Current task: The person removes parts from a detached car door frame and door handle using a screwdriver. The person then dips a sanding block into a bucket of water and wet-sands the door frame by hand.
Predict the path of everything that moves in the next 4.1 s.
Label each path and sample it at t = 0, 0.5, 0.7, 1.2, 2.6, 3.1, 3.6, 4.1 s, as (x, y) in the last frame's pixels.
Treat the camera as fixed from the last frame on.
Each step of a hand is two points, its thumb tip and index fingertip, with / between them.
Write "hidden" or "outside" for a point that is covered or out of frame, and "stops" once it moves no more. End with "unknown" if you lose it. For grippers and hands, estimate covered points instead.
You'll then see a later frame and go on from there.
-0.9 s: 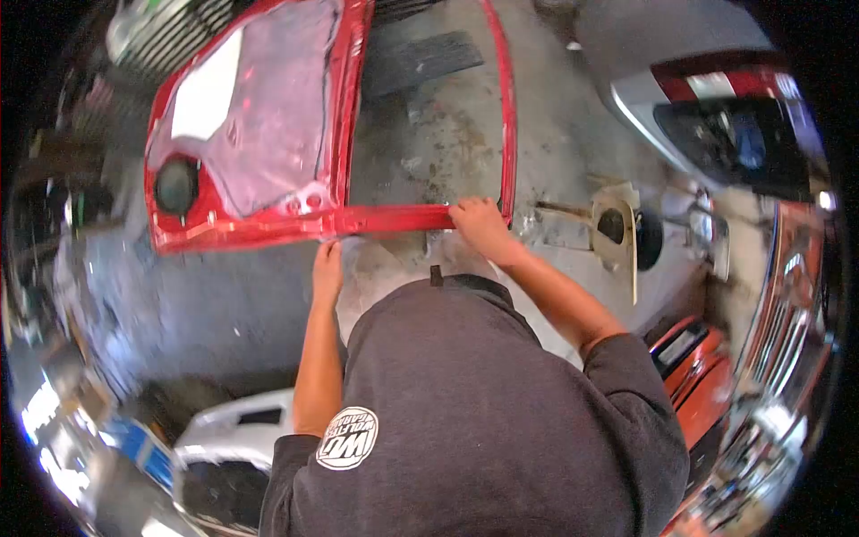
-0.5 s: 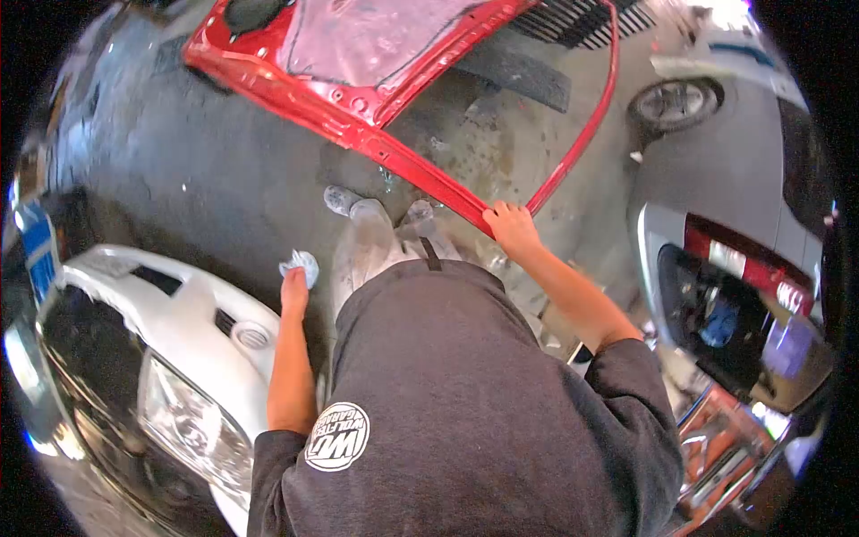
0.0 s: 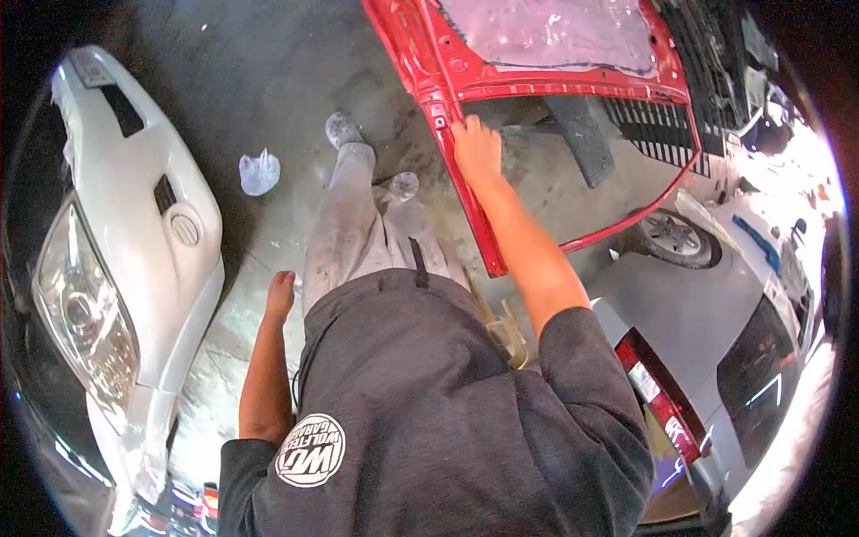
small sanding block: (464, 126) (494, 219) (461, 127) (494, 220) hidden (425, 398) (492, 372) hidden
left hand: (290, 274)/(291, 274) (302, 271)/(307, 276) (301, 270)/(305, 272) (300, 261)/(300, 261) (463, 223)/(476, 181) (482, 279)/(492, 239) (449, 332)/(452, 315) (441, 353)/(435, 337)
right hand: (461, 136)/(460, 133) (489, 227)/(492, 223) (455, 136)/(458, 130) (490, 230)/(490, 224) (335, 377)/(331, 376) (426, 395)/(423, 395) (491, 372)/(493, 371) (466, 347)/(472, 343)

